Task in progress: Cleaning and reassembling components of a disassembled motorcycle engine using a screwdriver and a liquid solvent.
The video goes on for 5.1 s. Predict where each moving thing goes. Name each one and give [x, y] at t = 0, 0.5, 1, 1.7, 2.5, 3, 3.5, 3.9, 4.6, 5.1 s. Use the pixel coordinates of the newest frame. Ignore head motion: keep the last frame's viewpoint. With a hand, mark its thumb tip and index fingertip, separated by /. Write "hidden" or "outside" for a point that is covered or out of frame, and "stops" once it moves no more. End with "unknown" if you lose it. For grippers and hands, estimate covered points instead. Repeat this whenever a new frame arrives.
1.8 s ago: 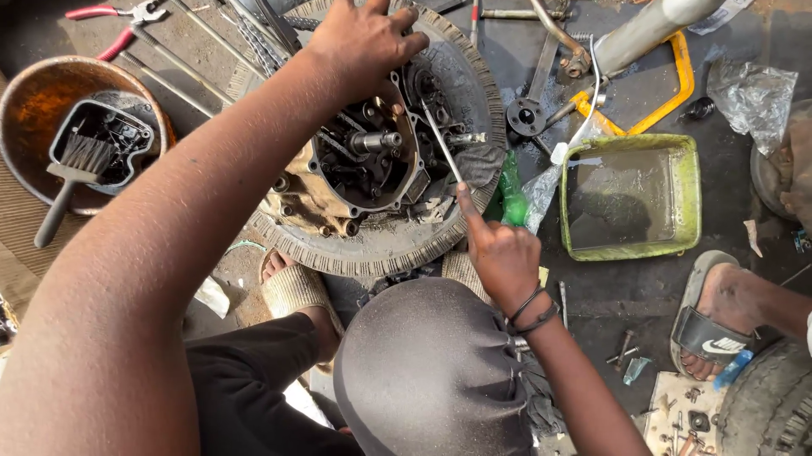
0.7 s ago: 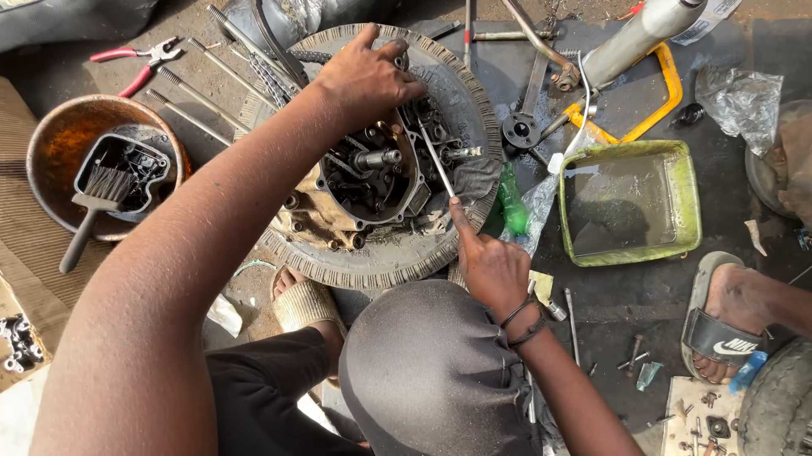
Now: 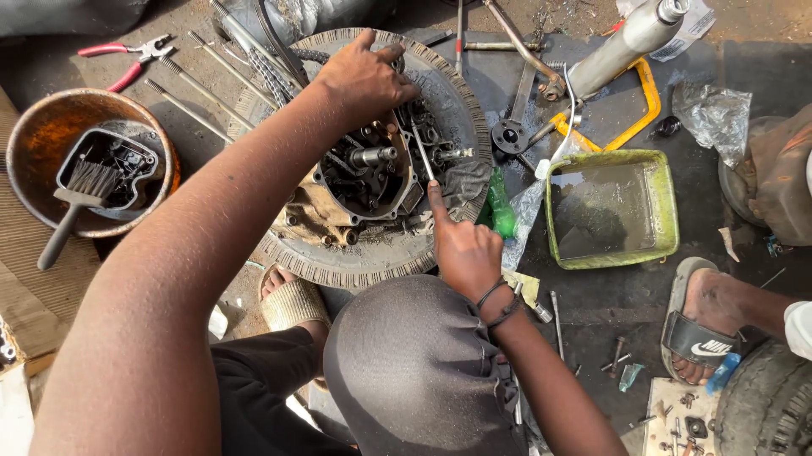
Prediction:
green-handled screwdriver: [433, 182] [425, 163] [459, 221] [463, 234] [466, 239] [467, 232] [468, 238] [466, 235] [471, 232] [473, 234]
left hand: [388, 114]/[407, 88] [386, 122]/[404, 90] [393, 143]/[418, 92] [393, 146]/[413, 95] [393, 145]/[414, 93] [392, 139]/[417, 93] [393, 142]/[416, 94] [392, 142]/[417, 95] [388, 123]/[410, 112] [390, 138]/[412, 115]
right hand: [442, 227]/[435, 179] [432, 195]/[430, 157] [462, 246]/[458, 211] [481, 298]/[478, 259] [493, 290]/[481, 264] [494, 279]/[478, 253] [497, 289]/[481, 262] [489, 277]/[477, 252] [498, 269]/[481, 245] [500, 284]/[484, 260]

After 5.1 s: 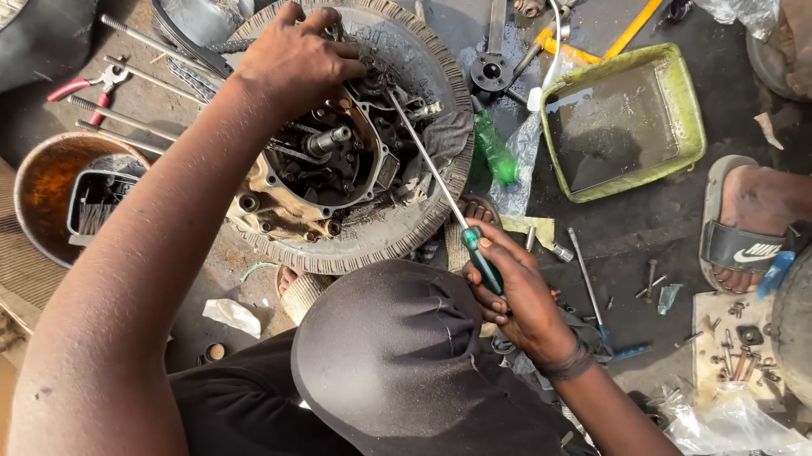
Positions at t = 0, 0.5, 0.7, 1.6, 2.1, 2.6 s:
green-handled screwdriver: [448, 196] [451, 194] [451, 183] [477, 167] [466, 180] [460, 183]
right hand: [486, 247]/[468, 221] [490, 236]/[469, 213] [488, 228]/[468, 206] [531, 202]/[505, 186] [502, 221]/[483, 199] [511, 224]/[485, 205]

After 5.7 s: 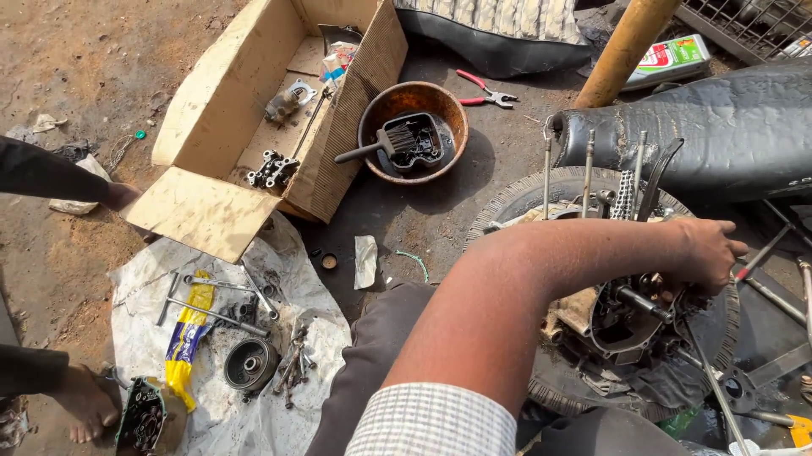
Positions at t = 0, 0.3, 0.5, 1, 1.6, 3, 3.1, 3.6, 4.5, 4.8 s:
green-handled screwdriver: hidden [705, 397] [698, 397] [637, 432] [637, 455] outside outside outside outside outside
motorcycle engine crankcase: [622, 301] [619, 300] [617, 300] [577, 295] [579, 306] [590, 308] [590, 307] [590, 302] [591, 308] [596, 310]
left hand: [672, 292]/[685, 291] [673, 292]/[686, 291] [673, 292]/[686, 292] [619, 292]/[624, 296] [632, 311]/[661, 316] [631, 313]/[665, 317] [632, 310]/[665, 316] [631, 310]/[667, 313] [633, 315]/[667, 318] [637, 319]/[670, 320]

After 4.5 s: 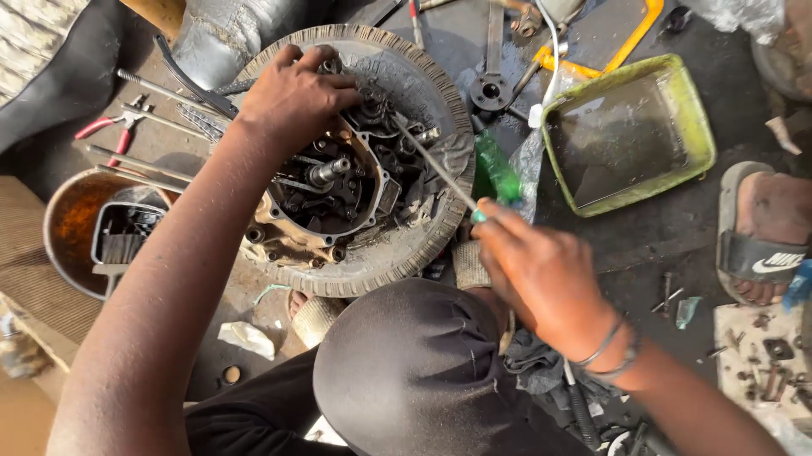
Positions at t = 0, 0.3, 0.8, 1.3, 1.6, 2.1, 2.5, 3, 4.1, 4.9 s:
green-handled screwdriver: [458, 191] [480, 193] [461, 200] [450, 201] [451, 206] [458, 216] [456, 216] [495, 178] [512, 70] [505, 98]
left hand: [345, 133]/[362, 97] [346, 134]/[363, 97] [346, 136]/[363, 97] [348, 137]/[363, 99] [345, 135]/[361, 98] [344, 137]/[359, 92] [346, 139]/[358, 79] [348, 138]/[353, 76] [349, 140]/[356, 79] [348, 139]/[354, 88]
right hand: [483, 248]/[483, 233] [511, 240]/[510, 224] [491, 261]/[489, 249] [479, 270]/[477, 258] [486, 273]/[480, 267] [503, 284]/[501, 271] [492, 288]/[490, 271] [554, 220]/[548, 209] outside/[588, 28] unknown

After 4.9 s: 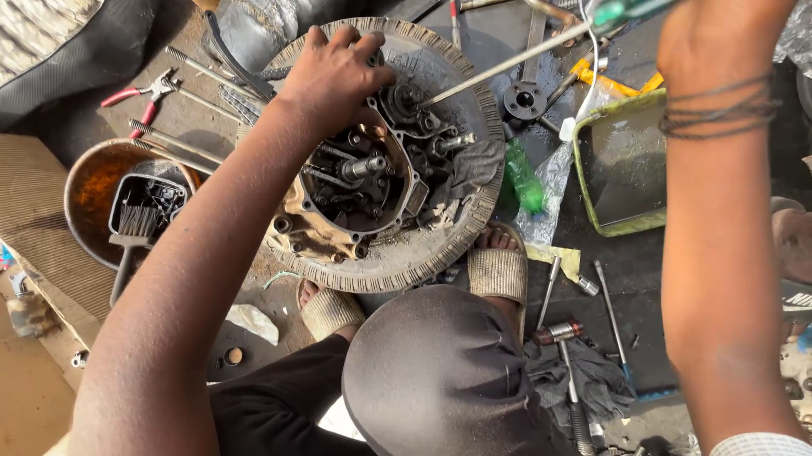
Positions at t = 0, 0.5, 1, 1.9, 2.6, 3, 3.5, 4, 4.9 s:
green-handled screwdriver: [537, 102] [531, 111] [506, 148] [455, 190] [442, 191] [420, 192] [440, 191] [424, 168] [423, 179]
motorcycle engine crankcase: [350, 167] [343, 172] [335, 168] [333, 165] stops
left hand: [374, 133]/[385, 81] [368, 134]/[379, 85] [360, 132]/[377, 80] [358, 129]/[367, 32] [355, 125]/[363, 34] [355, 122]/[365, 34] [358, 116]/[368, 29] [360, 127]/[365, 37] [359, 121]/[369, 33]

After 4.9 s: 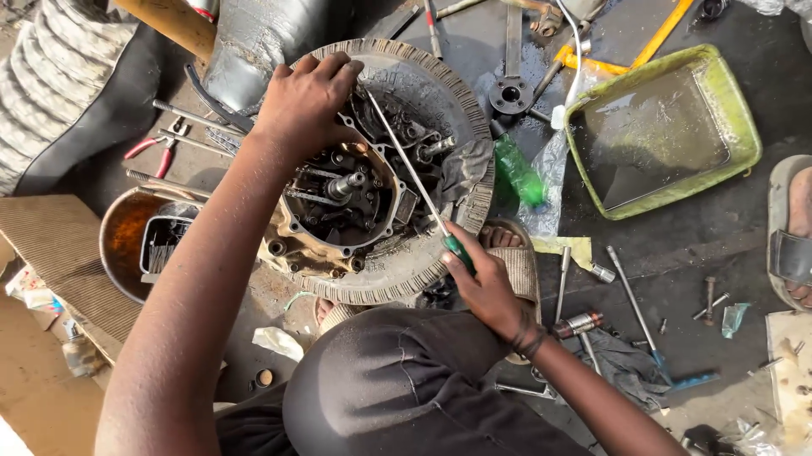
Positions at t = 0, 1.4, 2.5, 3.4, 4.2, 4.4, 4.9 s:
green-handled screwdriver: [422, 193] [403, 220] [415, 194] [407, 206] [406, 204] [408, 200] [401, 197]
right hand: [447, 257]/[448, 222] [413, 264]/[409, 227] [450, 268]/[434, 219] [420, 266]/[421, 221] [424, 268]/[422, 222] [426, 257]/[421, 211] [419, 256]/[413, 210]

